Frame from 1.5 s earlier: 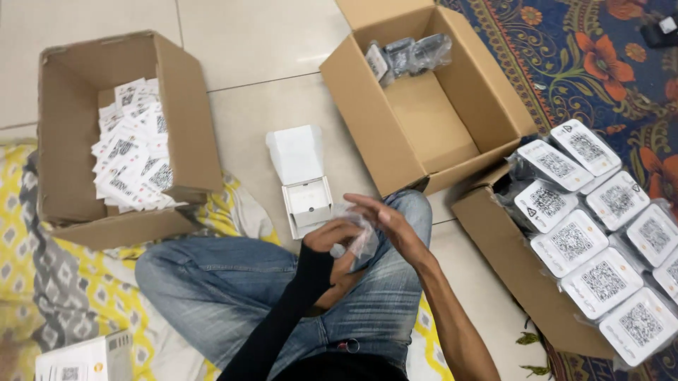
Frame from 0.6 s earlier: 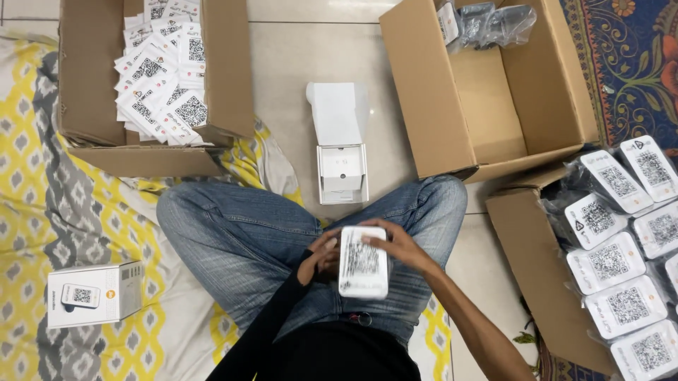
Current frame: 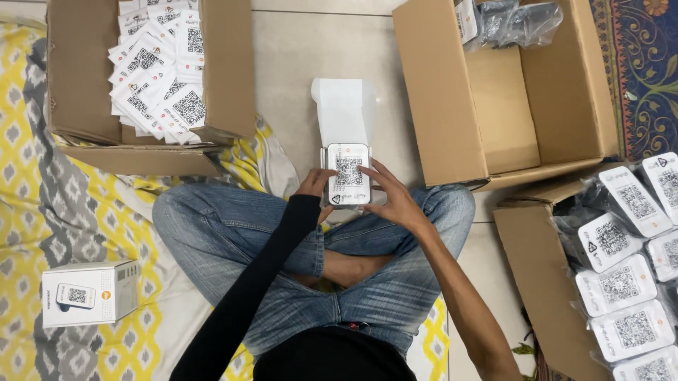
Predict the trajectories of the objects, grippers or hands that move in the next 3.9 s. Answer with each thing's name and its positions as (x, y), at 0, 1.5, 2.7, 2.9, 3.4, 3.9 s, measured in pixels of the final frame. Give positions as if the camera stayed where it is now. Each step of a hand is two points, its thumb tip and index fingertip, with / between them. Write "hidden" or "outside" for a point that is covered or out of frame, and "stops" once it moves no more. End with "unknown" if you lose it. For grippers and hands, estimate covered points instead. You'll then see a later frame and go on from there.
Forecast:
white product box: (345, 164) (345, 164) (348, 162) (348, 161) (344, 194) (344, 163)
QR code card: (188, 108) (181, 115) (342, 180) (342, 180) hidden hidden
left hand: (332, 206)/(335, 169) (172, 138)/(172, 141) (333, 166)/(321, 128) (336, 163)/(324, 125) (318, 212)/(334, 184) (302, 219)/(341, 188)
right hand: (361, 210)/(358, 166) (288, 148)/(282, 139) (364, 165)/(364, 129) (368, 164)/(367, 130) (367, 220)/(355, 178) (353, 216)/(344, 191)

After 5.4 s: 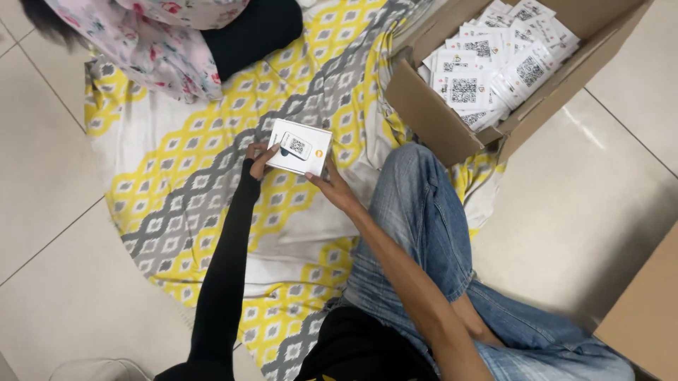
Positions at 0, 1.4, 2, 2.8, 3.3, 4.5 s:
white product box: (299, 148) (552, 230) (550, 239) (558, 246) (564, 254) (547, 256)
left hand: (274, 148)/(266, 148) (508, 241)/(485, 231) (508, 239)/(478, 230) (530, 243)/(522, 245) (540, 251)/(571, 240) (520, 244)/(553, 237)
right hand: (308, 175)/(324, 155) (546, 256)/(557, 245) (550, 262)/(570, 252) (495, 261)/(501, 249) (507, 276)/(524, 257) (497, 283)/(519, 260)

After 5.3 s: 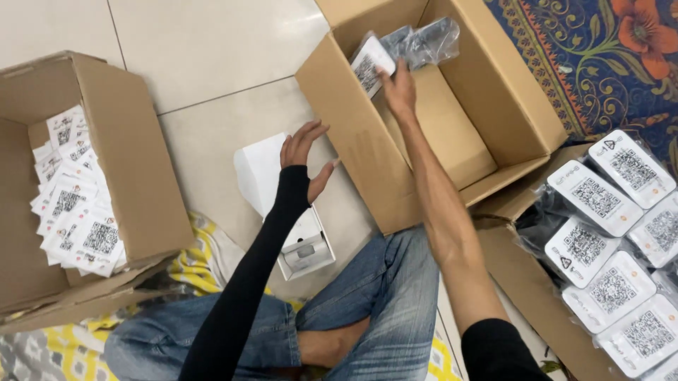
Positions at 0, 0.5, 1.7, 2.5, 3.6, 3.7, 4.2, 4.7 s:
white product box: (301, 243) (301, 243) (301, 243) (301, 243) (295, 224) (295, 228) (303, 259) (299, 239)
white QR code device in plastic wrap: (372, 65) (284, 261) (179, 281) (179, 281) hidden hidden hidden hidden
QR code card: (101, 239) (101, 239) (120, 236) (286, 232) (303, 244) (303, 244) hidden hidden
left hand: (332, 168)/(323, 130) (308, 273)/(282, 207) (118, 214)/(100, 199) (276, 239)/(279, 245) (294, 214)/(268, 181) (300, 230)/(271, 191) (304, 281)/(288, 238) (276, 246)/(289, 229)
right hand: (379, 67)/(397, 56) (308, 198)/(307, 194) (140, 226)/(128, 220) (292, 224)/(297, 218) (309, 214)/(306, 181) (309, 219)/(304, 184) (329, 266)/(312, 223) (355, 235)/(319, 225)

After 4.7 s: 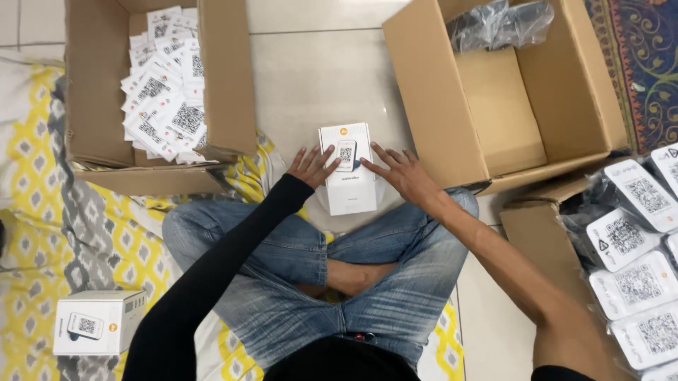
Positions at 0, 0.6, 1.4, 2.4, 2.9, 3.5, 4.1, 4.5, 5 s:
white product box: (97, 323) (97, 323) (133, 295) (337, 133) (340, 142) (344, 153) (351, 160) stops
white QR code device in plastic wrap: (480, 29) (480, 29) (480, 29) (480, 29) (480, 29) (480, 29) (480, 29) (487, 13) (429, 196)
left hand: (317, 176)/(338, 157) (294, 133)/(292, 81) (119, 301)/(125, 306) (331, 159)/(334, 162) (337, 166)/(343, 172) (352, 145)/(357, 109) (401, 102)/(411, 61) (450, 45)/(465, 8) (399, 198)/(405, 143)
right hand: (395, 177)/(365, 160) (302, 132)/(289, 112) (162, 304)/(164, 267) (360, 138)/(362, 125) (340, 205)/(341, 192) (350, 190)/(337, 177) (447, 59)/(455, 44) (467, 19)/(487, 11) (437, 174)/(438, 153)

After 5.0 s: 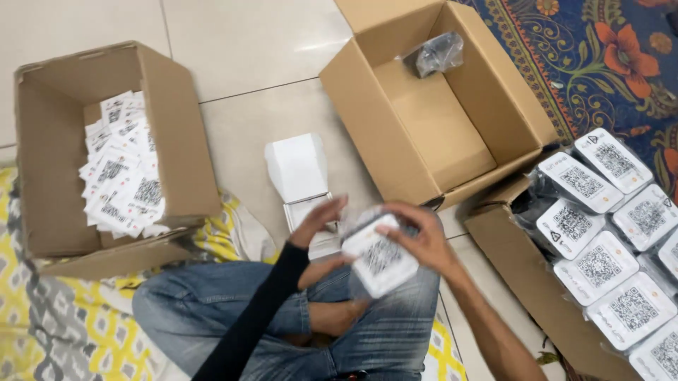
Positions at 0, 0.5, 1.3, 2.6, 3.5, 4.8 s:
white QR code device in plastic wrap: (379, 254) (327, 365) (302, 224) hidden hidden hidden
QR code card: (147, 193) (147, 193) (147, 193) (318, 214) (310, 244) hidden
left hand: (351, 261)/(345, 210) (317, 367)/(321, 351) (304, 256)/(296, 223) (307, 228)/(297, 234) (299, 234)/(284, 200) (301, 255)/(292, 233)
right hand: (383, 231)/(381, 210) (347, 375)/(340, 340) (318, 256)/(309, 225) (319, 217)/(326, 214) (330, 222)/(317, 195) (325, 255)/(338, 225)

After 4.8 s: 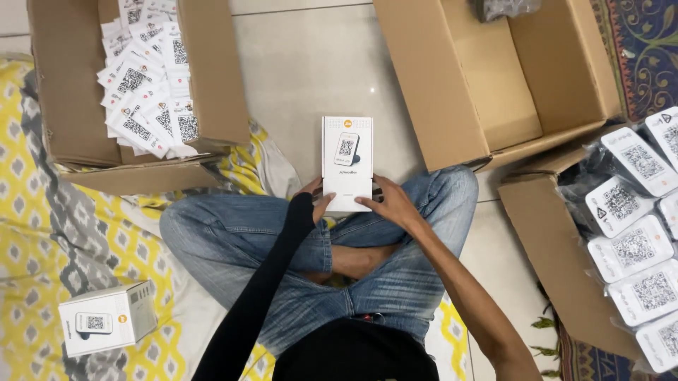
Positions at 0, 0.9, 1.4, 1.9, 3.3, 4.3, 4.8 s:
white product box: (106, 319) (106, 319) (106, 319) (106, 319) (126, 302) (344, 144) (344, 152)
left hand: (332, 195)/(324, 173) (331, 194)/(322, 180) (329, 196)/(319, 179) (327, 192)/(321, 178) (103, 316)/(67, 328) (335, 172)/(328, 167) (361, 202)/(325, 160)
right hand: (358, 197)/(372, 170) (358, 203)/(370, 189) (360, 207)/(370, 173) (364, 198)/(371, 162) (166, 307)/(172, 287) (360, 157)/(368, 139) (359, 162)/(372, 142)

